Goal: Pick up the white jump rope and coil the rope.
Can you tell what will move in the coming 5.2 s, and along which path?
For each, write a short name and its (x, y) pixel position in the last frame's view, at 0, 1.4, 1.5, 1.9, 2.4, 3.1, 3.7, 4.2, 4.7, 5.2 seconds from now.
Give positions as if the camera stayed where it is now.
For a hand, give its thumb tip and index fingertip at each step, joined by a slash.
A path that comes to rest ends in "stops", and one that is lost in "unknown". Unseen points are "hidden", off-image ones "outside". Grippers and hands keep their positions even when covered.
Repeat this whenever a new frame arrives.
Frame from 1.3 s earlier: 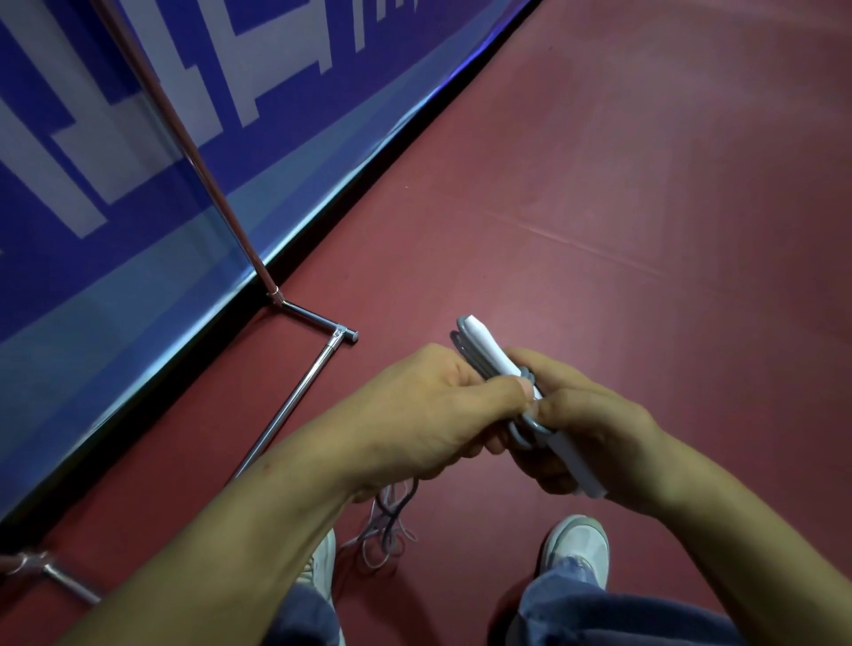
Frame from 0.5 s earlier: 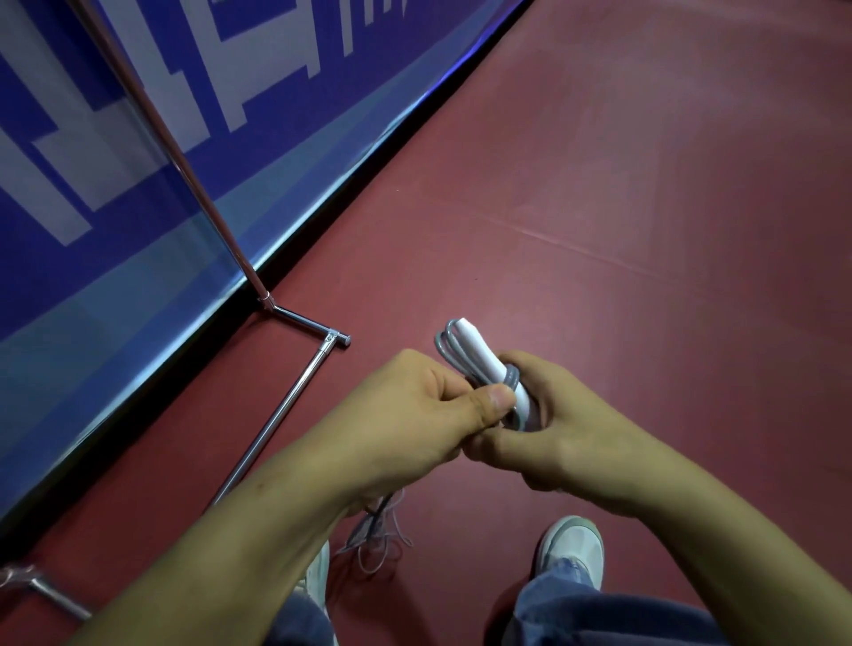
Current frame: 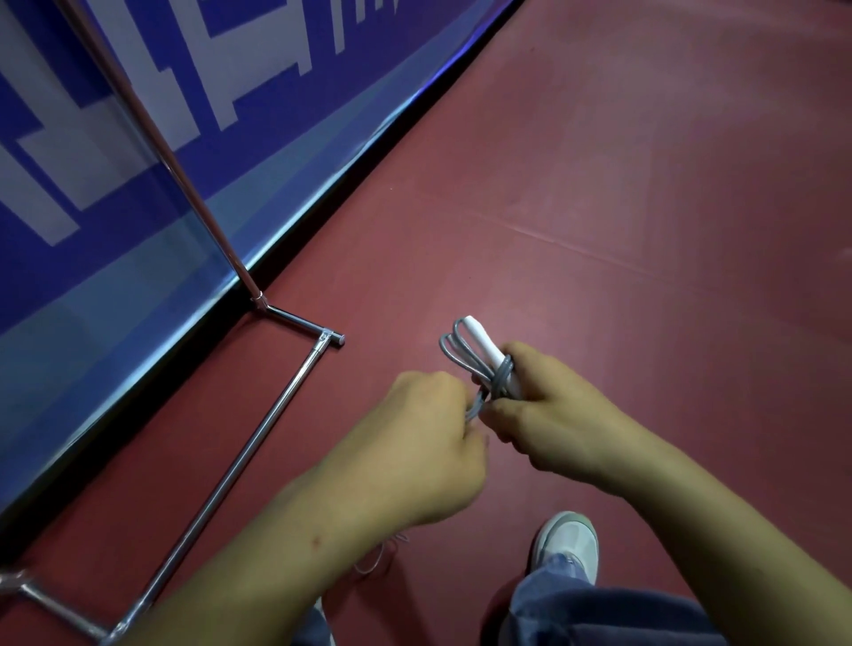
white jump rope with gray cord: (505, 378) (534, 364) (521, 379) (503, 399) (457, 440) (529, 382) (473, 422) (528, 349) (475, 476) (541, 338)
left hand: (476, 416)/(443, 440) (471, 410)/(425, 429) (478, 414)/(425, 431) (461, 409)/(408, 428) (455, 373)/(434, 386) (507, 458)/(475, 471) (460, 398)/(446, 418) (484, 426)/(478, 455) (486, 432)/(469, 431) (472, 391)/(466, 437)
right hand: (485, 403)/(489, 387) (517, 386)/(554, 402) (501, 399)/(538, 412) (486, 419)/(519, 425) (447, 477)/(489, 472) (536, 413)/(551, 421) (463, 460)/(508, 462) (521, 391)/(523, 372) (494, 505)/(503, 493) (515, 396)/(536, 391)

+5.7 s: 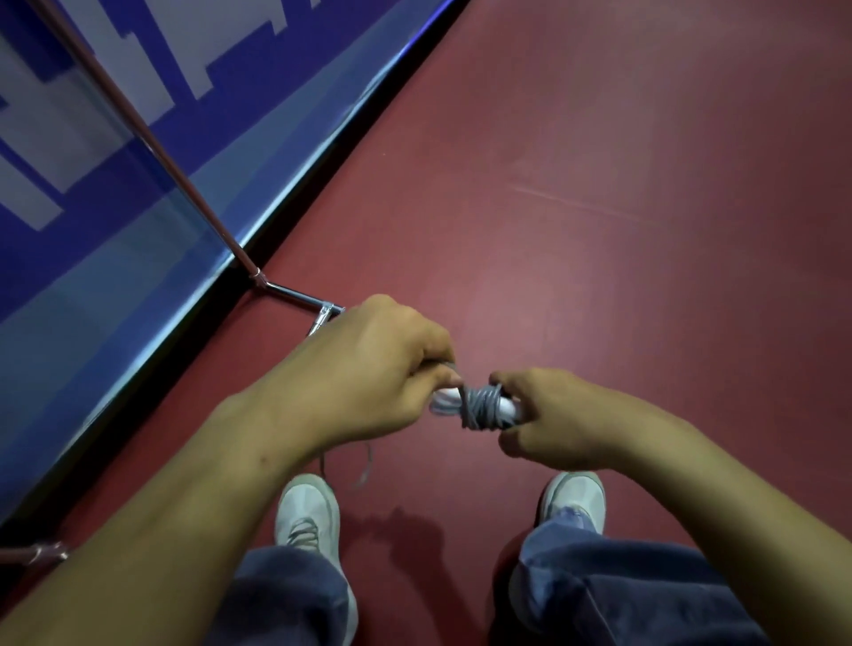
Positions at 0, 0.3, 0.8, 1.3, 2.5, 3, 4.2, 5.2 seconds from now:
white jump rope with gray cord: (482, 408) (456, 416) (540, 301) (447, 459) (502, 319) (468, 356) (408, 465) (495, 364)
left hand: (465, 368)/(449, 373) (444, 365)/(441, 377) (474, 405)/(437, 427) (431, 356)/(416, 357) (428, 379)/(400, 394) (474, 423)/(425, 438) (428, 394)/(401, 389) (434, 400)/(390, 412)
right hand: (508, 431)/(505, 415) (464, 458)/(446, 437) (544, 332)/(546, 308) (476, 482)/(458, 464) (487, 342)/(514, 310) (458, 389)/(482, 353) (434, 494)/(427, 452) (501, 397)/(504, 363)

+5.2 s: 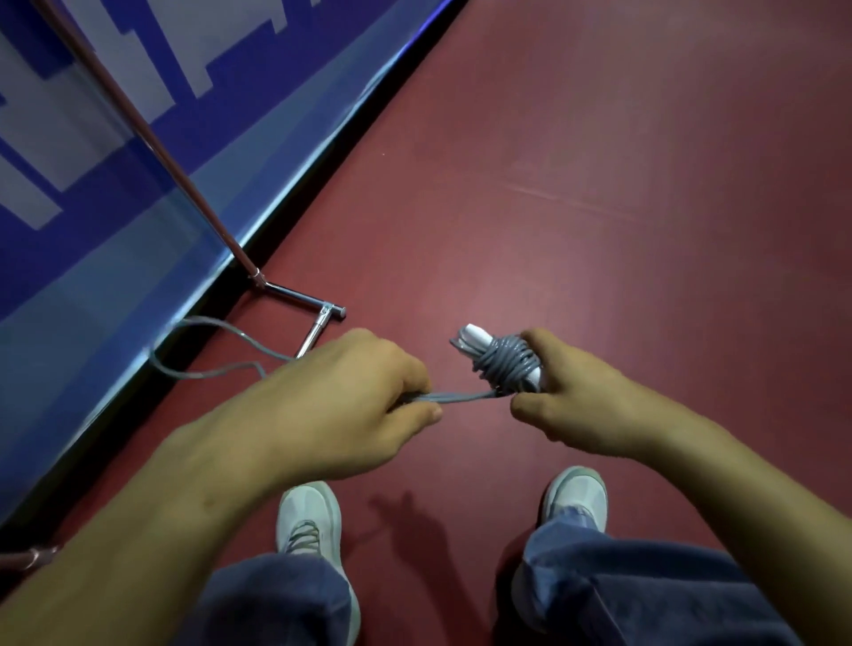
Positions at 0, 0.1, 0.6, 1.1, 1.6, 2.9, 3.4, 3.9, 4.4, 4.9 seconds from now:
white jump rope with gray cord: (507, 364) (491, 404) (472, 398) (503, 332) (493, 380) (495, 349) (470, 371) (486, 341) (467, 402) (451, 445)
left hand: (448, 399)/(403, 412) (460, 402)/(425, 400) (435, 385)/(432, 406) (460, 351)/(469, 387) (439, 376)/(410, 390) (429, 363)/(409, 386) (426, 389)/(386, 407) (421, 387)/(387, 408) (455, 411)/(418, 414) (447, 384)/(432, 388)
right hand: (512, 396)/(514, 363) (503, 439)/(482, 397) (488, 450)/(462, 425) (506, 386)/(474, 321) (511, 411)/(473, 363) (502, 398)/(465, 311) (482, 408)/(440, 340) (480, 403)/(452, 311) (480, 447)/(443, 391) (484, 491)/(414, 435)

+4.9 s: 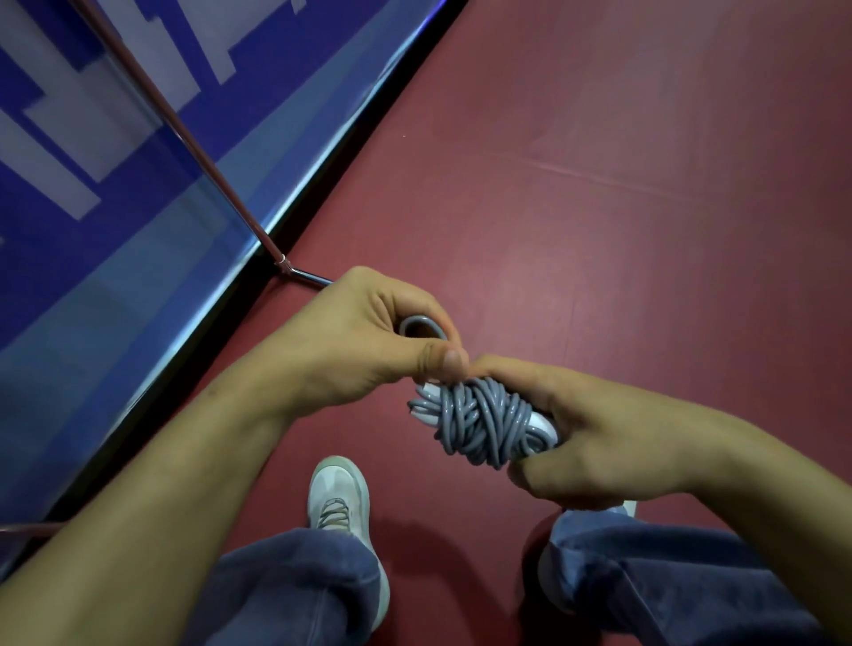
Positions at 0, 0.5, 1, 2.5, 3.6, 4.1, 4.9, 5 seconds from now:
white jump rope with gray cord: (482, 421) (486, 403) (495, 349) (550, 286) (564, 280) (547, 301) (538, 310) (536, 308)
left hand: (478, 360)/(462, 364) (494, 345)/(477, 351) (471, 281)/(458, 296) (496, 261)/(495, 269) (504, 248)/(518, 221) (524, 284)/(528, 253) (512, 293)/(513, 258) (503, 292)/(496, 276)
right hand: (515, 468)/(445, 410) (473, 449)/(454, 363) (462, 354)/(492, 329) (505, 299)/(507, 266) (507, 296)/(523, 275) (500, 317)/(515, 287) (495, 328)/(513, 291) (498, 329)/(514, 290)

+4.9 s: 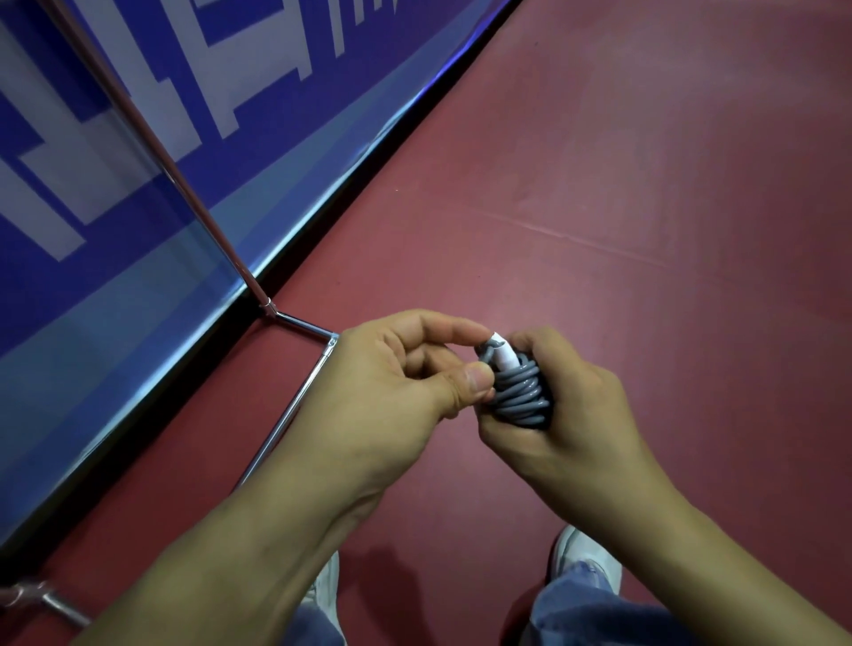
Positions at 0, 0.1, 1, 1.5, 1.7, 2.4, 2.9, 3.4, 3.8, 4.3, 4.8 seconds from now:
white jump rope with gray cord: (519, 392) (517, 390) (512, 399) (522, 401) (527, 404) (503, 402) (507, 411) (533, 390) (516, 397) (508, 396) (537, 375)
left hand: (494, 374)/(495, 341) (485, 372)/(478, 358) (484, 374)/(477, 352) (506, 370)/(493, 360) (499, 378)/(492, 368) (474, 364)/(464, 357) (494, 355)/(481, 343) (497, 357)/(516, 312) (494, 366)/(505, 338) (486, 335)/(488, 344) (512, 377)/(505, 377)
right hand: (476, 405)/(495, 370) (479, 406)/(496, 371) (488, 414)/(490, 377) (486, 418)/(492, 378) (480, 418)/(485, 383) (478, 419)/(461, 349) (483, 425)/(458, 358) (500, 403)/(483, 347) (497, 413)/(470, 341) (486, 413)/(465, 366) (504, 395)/(491, 352)

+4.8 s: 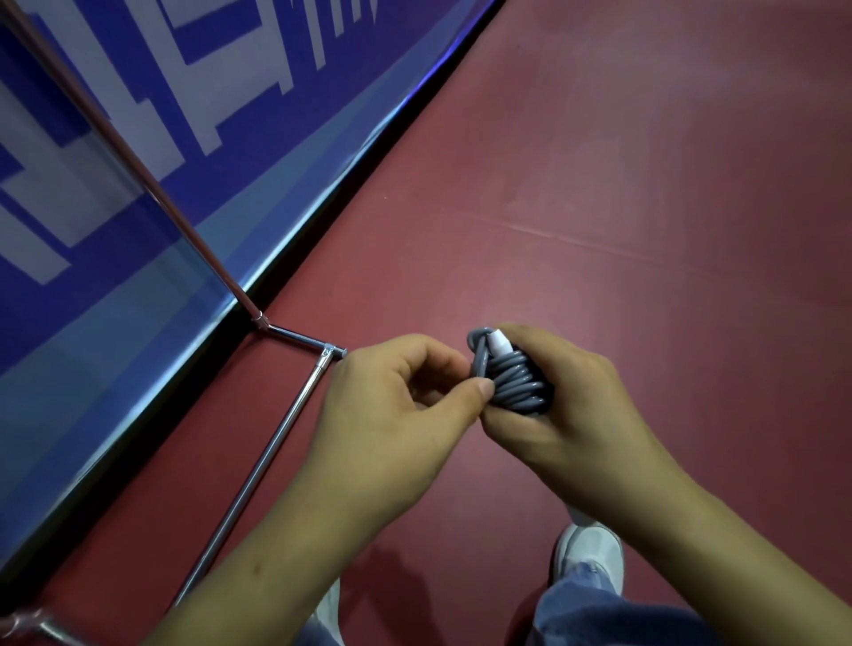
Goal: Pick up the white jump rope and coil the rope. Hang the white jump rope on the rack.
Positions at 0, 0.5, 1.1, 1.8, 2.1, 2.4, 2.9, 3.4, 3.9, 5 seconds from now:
white jump rope with gray cord: (515, 381) (509, 390) (501, 406) (475, 430) (476, 422) (476, 418) (464, 422) (450, 419) (259, 245) hidden
left hand: (491, 383)/(482, 384) (479, 371)/(486, 384) (468, 371)/(464, 395) (445, 359)/(442, 382) (436, 329)/(444, 355) (437, 316)/(441, 342) (433, 336)/(441, 339) (420, 321)/(426, 334) outside/(227, 54) unknown
right hand: (485, 402)/(469, 360) (474, 400)/(468, 368) (472, 423)/(457, 393) (451, 456)/(457, 428) (435, 456)/(442, 431) (434, 455)/(443, 431) (422, 461)/(424, 423) (415, 448)/(417, 415) (145, 255)/(112, 256) unknown

